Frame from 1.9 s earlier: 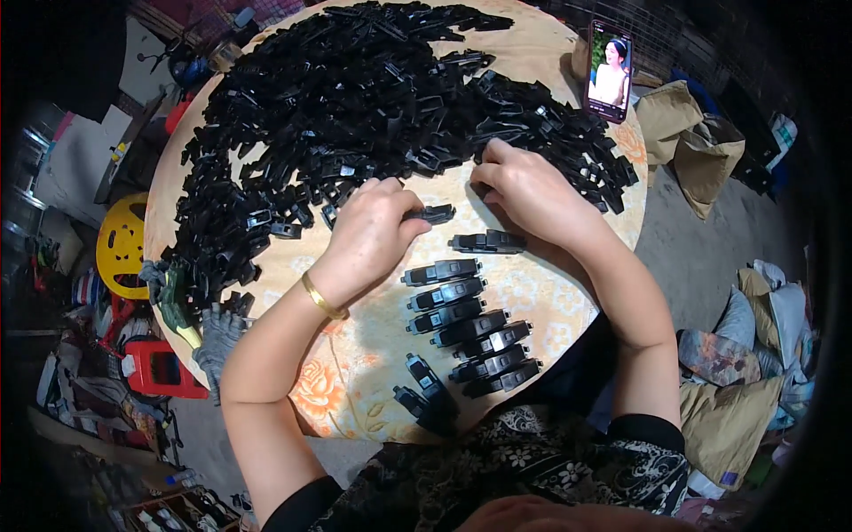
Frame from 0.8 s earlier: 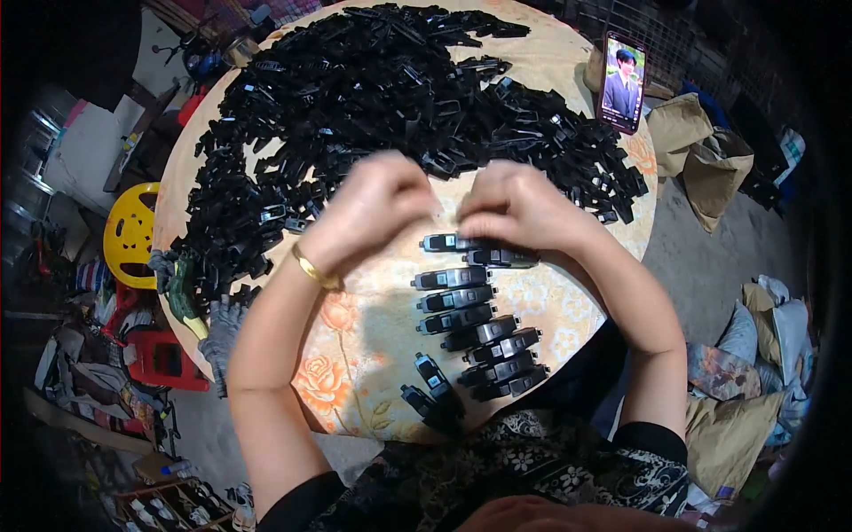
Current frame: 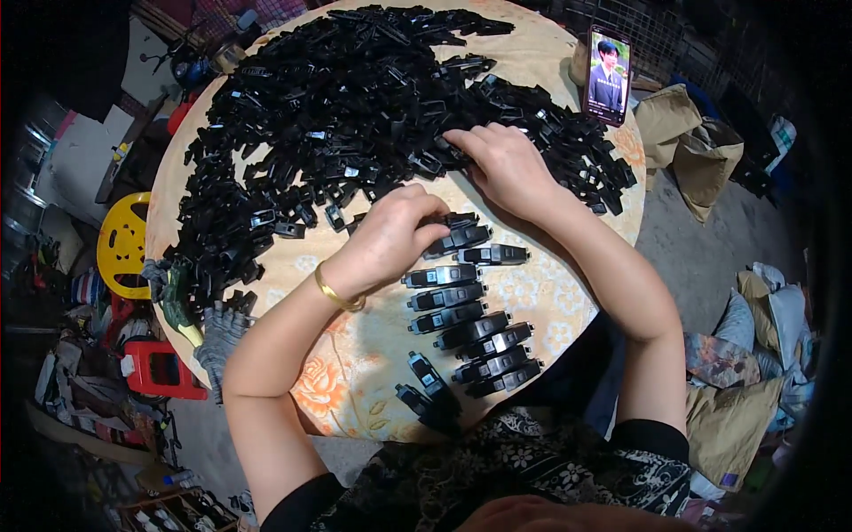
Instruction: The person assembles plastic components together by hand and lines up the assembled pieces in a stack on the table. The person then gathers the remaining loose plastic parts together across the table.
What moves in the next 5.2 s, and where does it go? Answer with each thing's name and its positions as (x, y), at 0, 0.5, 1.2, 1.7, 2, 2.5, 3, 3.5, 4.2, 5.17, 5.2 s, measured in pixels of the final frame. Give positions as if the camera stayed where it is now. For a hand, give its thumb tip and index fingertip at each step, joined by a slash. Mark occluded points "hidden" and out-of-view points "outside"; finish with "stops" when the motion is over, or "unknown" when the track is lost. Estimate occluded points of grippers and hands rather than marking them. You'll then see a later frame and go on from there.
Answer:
black plastic assembly: (450, 222) (444, 215) (438, 214) (444, 220) (486, 259) (499, 267) stops
black plastic assembly: hidden hidden hidden hidden hidden (451, 220) (433, 217) (442, 220) (442, 232) (455, 281) (455, 281)
left hand: (440, 231)/(438, 213) (435, 226)/(436, 207) (434, 225)/(429, 206) (439, 238)/(430, 223) (468, 270)/(464, 254) (430, 219)/(448, 194) (434, 231)/(414, 216) (432, 234)/(420, 216) (438, 249)/(426, 230) (466, 152)/(460, 138) (463, 167)/(458, 152)
right hand: (467, 166)/(449, 140) (458, 200)/(448, 191) (471, 222)/(462, 201) (464, 222)/(461, 203) (516, 152)/(511, 132) (466, 203)/(471, 194) (488, 161)/(480, 147) (470, 222)/(459, 214) (460, 235)/(457, 221) (512, 135)/(500, 126) (509, 137)/(495, 128)

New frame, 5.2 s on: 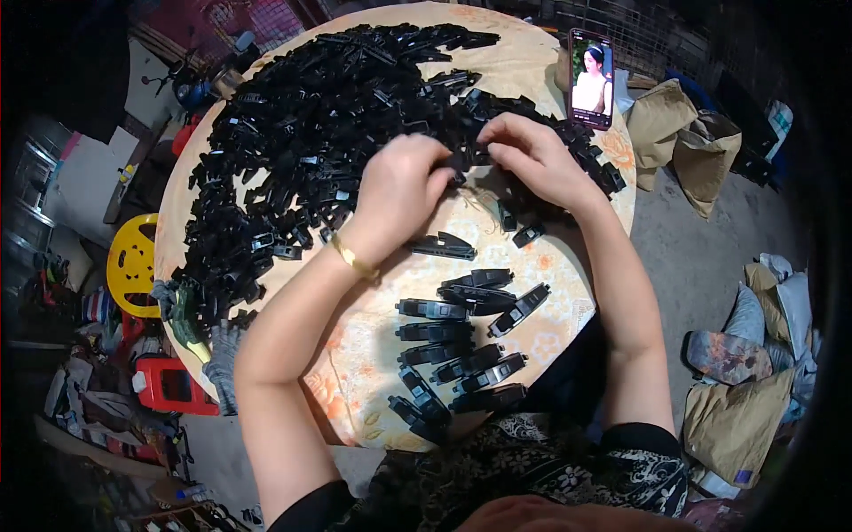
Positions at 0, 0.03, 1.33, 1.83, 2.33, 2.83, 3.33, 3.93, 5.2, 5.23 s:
black plastic assembly: (455, 165) (455, 176) (435, 240) (443, 275) stops
black plastic assembly: hidden hidden hidden hidden (388, 173) (433, 219) (418, 226) (425, 246) (481, 296) (481, 296)
left hand: (449, 169)/(442, 155) (446, 184)/(441, 170) (424, 258)/(412, 246) (406, 197)/(413, 171) (397, 171)/(384, 149) (417, 235)/(404, 226) (405, 240)/(393, 226) (417, 262)/(408, 246) (398, 221)/(404, 210) (399, 221)/(405, 209)
right hand: (493, 149)/(480, 140) (489, 151)/(476, 143) (453, 247)/(444, 227) (440, 222)/(425, 199) (450, 191)/(440, 178) (449, 224)/(438, 206) (441, 229)/(431, 204) (438, 235)/(440, 217) (469, 212)/(457, 199) (468, 214)/(456, 201)

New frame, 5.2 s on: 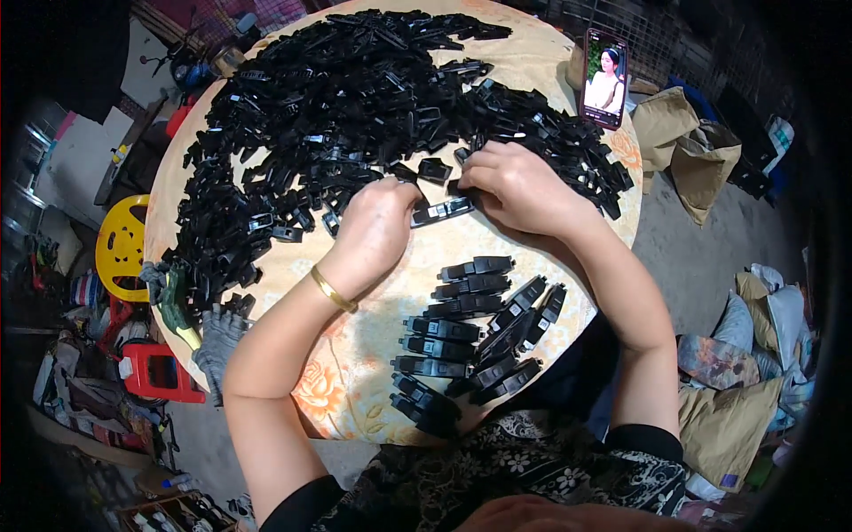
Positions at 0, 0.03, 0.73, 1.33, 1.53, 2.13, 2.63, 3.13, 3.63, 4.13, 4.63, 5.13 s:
black plastic assembly: (441, 211) (441, 214) (452, 220) (454, 228) (477, 270) stops
black plastic assembly: hidden hidden hidden hidden hidden hidden (387, 154) (436, 210) (437, 218) (457, 254) stops
left hand: (407, 206)/(414, 195) (409, 206)/(415, 194) (434, 235)/(426, 217) (446, 248)/(439, 231) (442, 259)/(435, 240) (341, 166)/(341, 153) (383, 151)/(388, 138) (424, 222)/(417, 202) (427, 231)/(416, 217) (349, 139)/(348, 120) (341, 140)/(339, 107) (341, 177)/(340, 156)
right hand: (481, 201)/(470, 187) (480, 202)/(468, 189) (481, 223)/(473, 199) (471, 247)/(465, 223) (458, 233)/(454, 218) (444, 210)/(437, 200) (442, 205)/(432, 183) (462, 220)/(451, 198) (455, 231)/(448, 211) (446, 186)/(445, 167) (422, 190)/(419, 180) (397, 177)/(393, 174)

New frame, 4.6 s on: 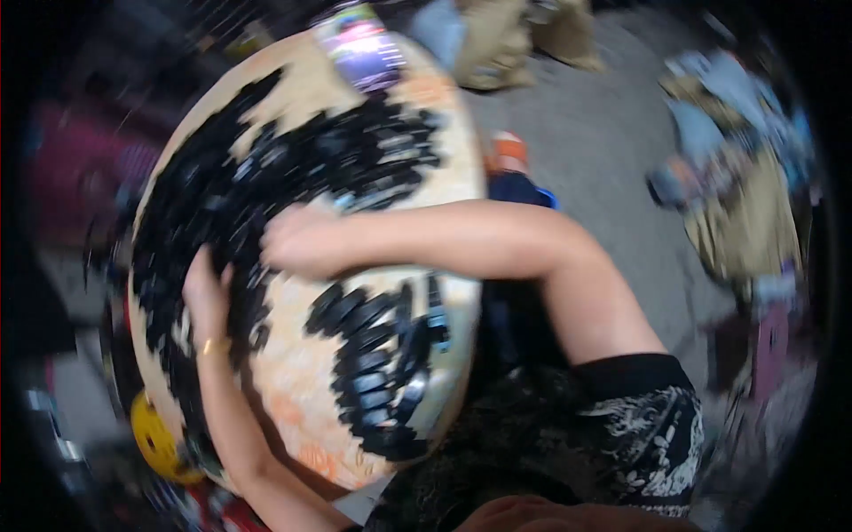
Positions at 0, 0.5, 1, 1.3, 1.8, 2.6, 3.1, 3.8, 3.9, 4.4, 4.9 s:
black plastic assembly: hidden hidden hidden (302, 280) (299, 295) (322, 290) (375, 320) stops
black plastic assembly: hidden hidden hidden hidden hidden hidden hidden (293, 293) (295, 293) (312, 277) (354, 319)
left hand: (222, 270)/(202, 248) (232, 306)/(222, 291) (273, 318)/(252, 307) (301, 295)/(284, 289) (294, 293)/(291, 270) (322, 301)/(308, 295) (216, 252)/(207, 240) (286, 306)/(284, 298) (298, 308)/(288, 303) (304, 301)/(294, 297) (243, 287)/(236, 289)
right hand: (289, 270)/(283, 264) (269, 273)/(267, 271) (265, 265)/(261, 259) (289, 261)/(274, 246) (317, 270)/(305, 256) (323, 280)/(318, 266) (298, 258)/(297, 249) (318, 252)/(306, 237) (308, 263)/(294, 249) (328, 266)/(310, 255) (346, 311)/(339, 296)

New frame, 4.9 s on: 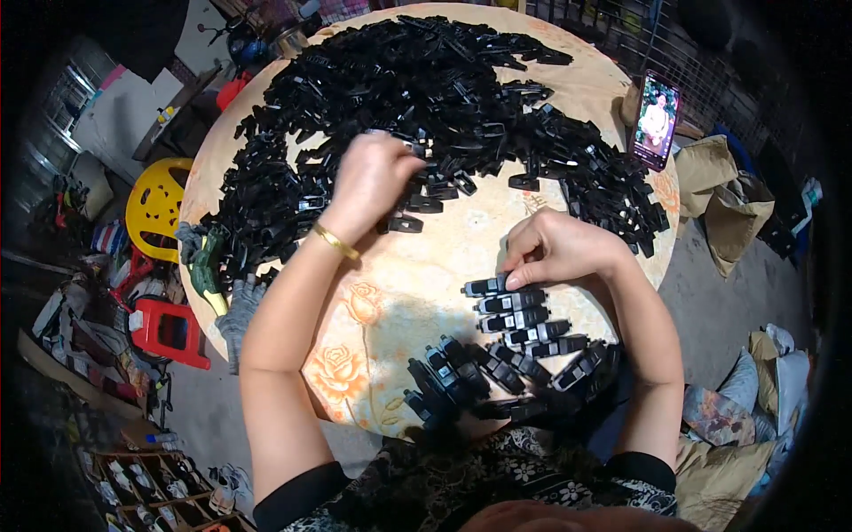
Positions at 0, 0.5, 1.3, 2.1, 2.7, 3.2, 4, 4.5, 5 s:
black plastic assembly: hidden (406, 146) (492, 226) (491, 267) stops
black plastic assembly: hidden hidden hidden hidden (492, 229) (491, 224) (493, 226) (494, 251) (494, 251)
left hand: (423, 171)/(411, 165) (394, 156)/(385, 148) (472, 235)/(467, 223) (378, 137)/(376, 125) (476, 240)/(470, 225) (477, 235)/(472, 217) (486, 243)/(478, 226) (396, 142)/(378, 138) (399, 158)/(412, 140)
right hand: (507, 277)/(504, 260) (523, 198)/(519, 174) (514, 238)/(513, 219) (528, 194)/(537, 189) (521, 203)/(505, 187) (512, 238)/(508, 216) (508, 242)/(496, 220) (537, 187)/(548, 170) (504, 222)/(503, 202)

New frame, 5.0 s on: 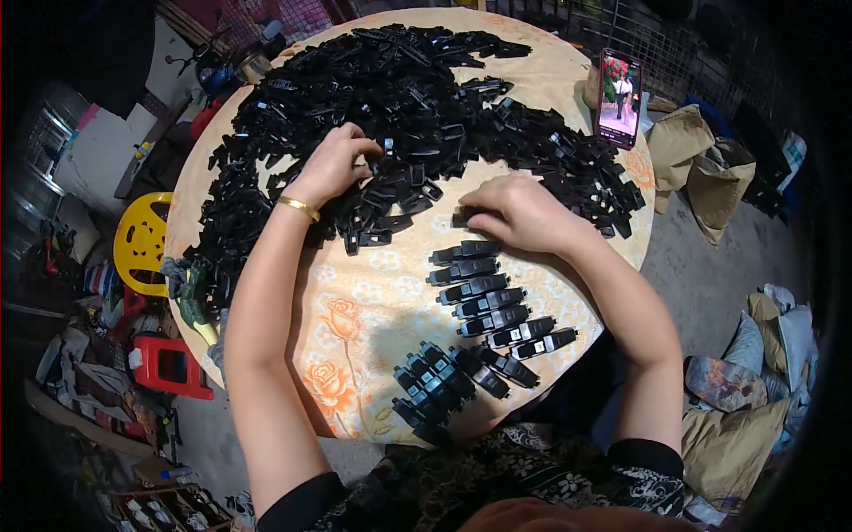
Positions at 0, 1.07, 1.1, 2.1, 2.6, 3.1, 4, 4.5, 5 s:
pile of loose black plastic parts: (390, 120) (390, 120) (390, 120) (390, 120) (390, 120) (371, 117) (367, 140) (374, 150) (394, 158)
left hand: (366, 172)/(376, 152) (432, 244)/(420, 230) (433, 244)/(421, 230) (544, 410)/(554, 357) (373, 241)/(330, 198) (479, 185)/(456, 151) (326, 74)/(311, 86) (334, 96)/(337, 110) (372, 145)/(360, 134)
right hand: (474, 223)/(470, 203) (479, 232)/(474, 212) (479, 233)/(473, 214) (551, 381)/(545, 332) (570, 292)/(590, 227) (519, 143)/(529, 111) (339, 78)/(358, 84) (340, 98)/(351, 103) (400, 159)/(412, 109)

